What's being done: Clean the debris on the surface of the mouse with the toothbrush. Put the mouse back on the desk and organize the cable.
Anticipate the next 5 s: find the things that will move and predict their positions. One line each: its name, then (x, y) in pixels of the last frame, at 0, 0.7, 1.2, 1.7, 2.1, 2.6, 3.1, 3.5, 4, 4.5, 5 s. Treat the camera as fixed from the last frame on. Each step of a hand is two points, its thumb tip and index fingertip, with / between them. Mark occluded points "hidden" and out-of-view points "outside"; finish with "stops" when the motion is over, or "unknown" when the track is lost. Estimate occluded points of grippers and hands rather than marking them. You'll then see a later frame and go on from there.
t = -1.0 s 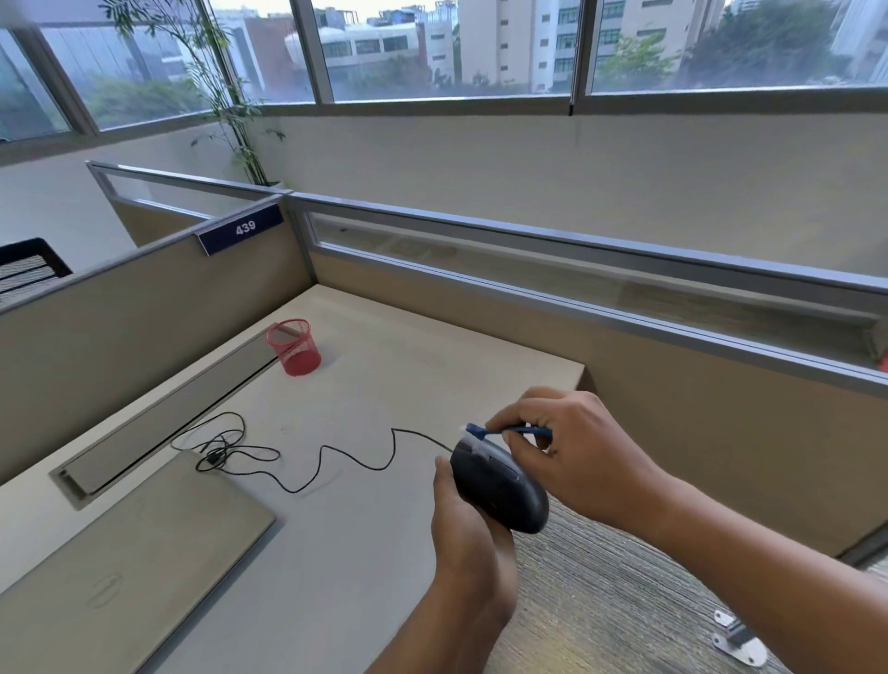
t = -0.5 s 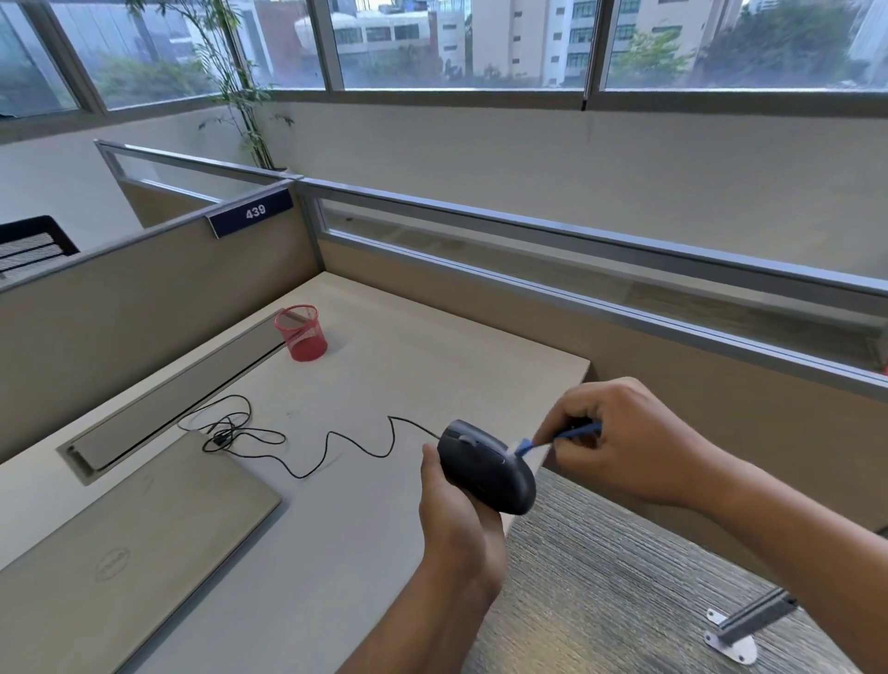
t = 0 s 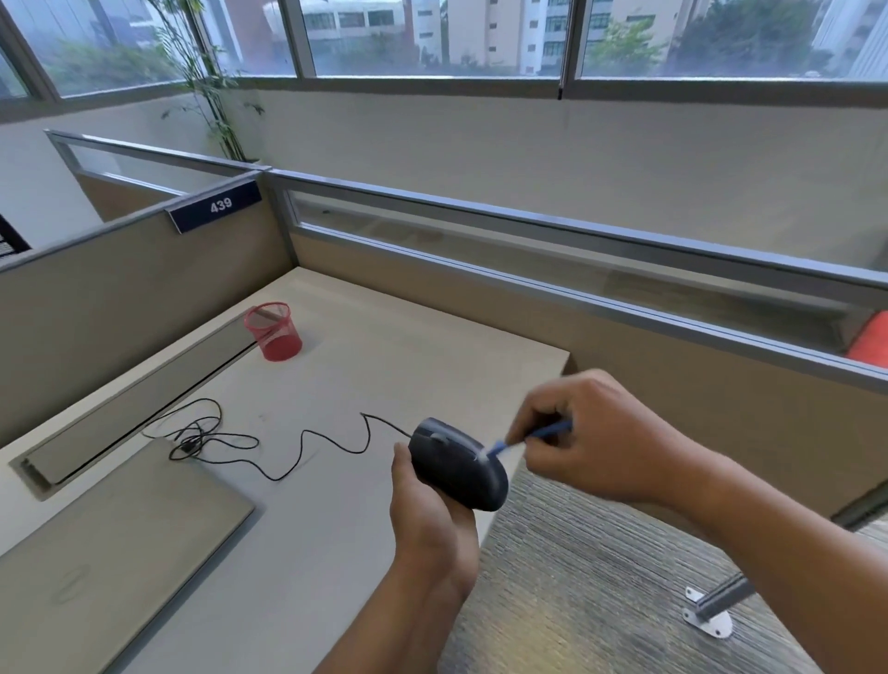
black wired mouse: (458, 464) (462, 452) (455, 451) (464, 471) (458, 462) (364, 515) (239, 564) (241, 491) (302, 403) (270, 404) (259, 414)
blue toothbrush: (530, 436) (510, 390) (523, 438) (551, 465) (587, 510) (416, 469) (280, 530) (278, 462) (330, 378) (297, 382) (283, 387)
black mouse cable: (250, 447) (250, 447) (250, 447) (250, 447) (250, 447) (250, 447) (250, 447) (250, 447) (233, 430) (178, 402) (182, 403)
left hand: (401, 444)/(442, 428) (402, 434)/(447, 413) (397, 436)/(448, 418) (405, 458)/(450, 440) (396, 453)/(435, 431) (306, 497)/(375, 479) (164, 562)/(232, 532) (209, 510)/(221, 511) (258, 446)/(262, 445) (136, 379)/(141, 385) (168, 375)/(159, 380)
right hand: (529, 449)/(509, 453) (506, 399)/(488, 400) (514, 448)/(501, 449) (548, 473)/(530, 479) (581, 517)/(563, 525) (359, 545)/(390, 456) (220, 643)/(250, 522) (229, 571)/(250, 467) (299, 445)/(305, 384) (262, 431)/(281, 386) (247, 435)/(270, 402)

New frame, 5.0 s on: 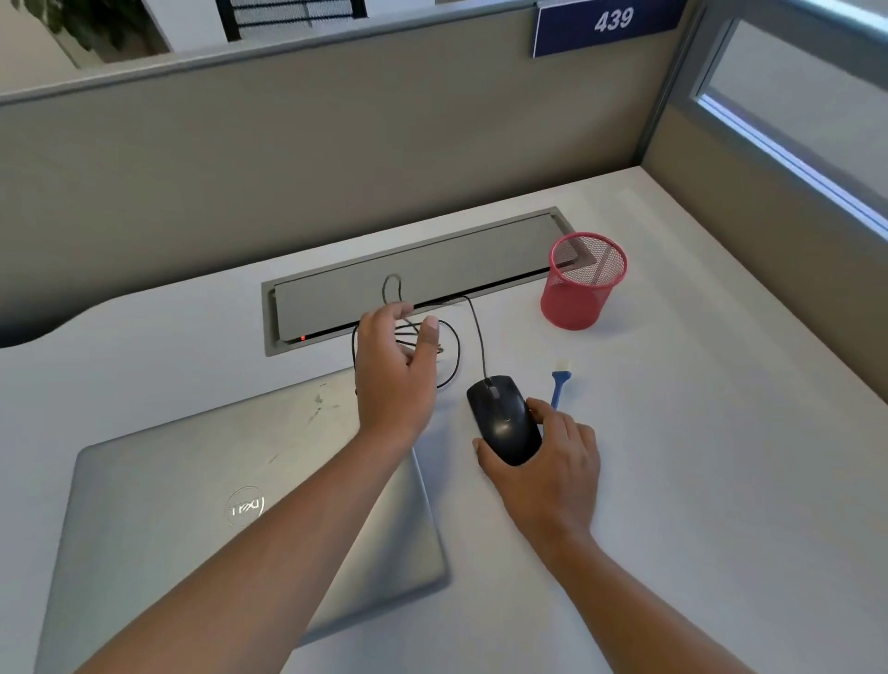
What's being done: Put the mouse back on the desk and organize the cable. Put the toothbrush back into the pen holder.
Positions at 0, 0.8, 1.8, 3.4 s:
blue toothbrush: (555, 400) (578, 535) (597, 411) (580, 261)
black mouse cable: (423, 333) (424, 366) stops
left hand: (428, 315)/(415, 307) (422, 491)/(407, 461) (311, 602)/(277, 569) unknown
right hand: (478, 443)/(524, 405) (579, 554)/(562, 506) (573, 398)/(565, 416) (602, 236)/(586, 247)

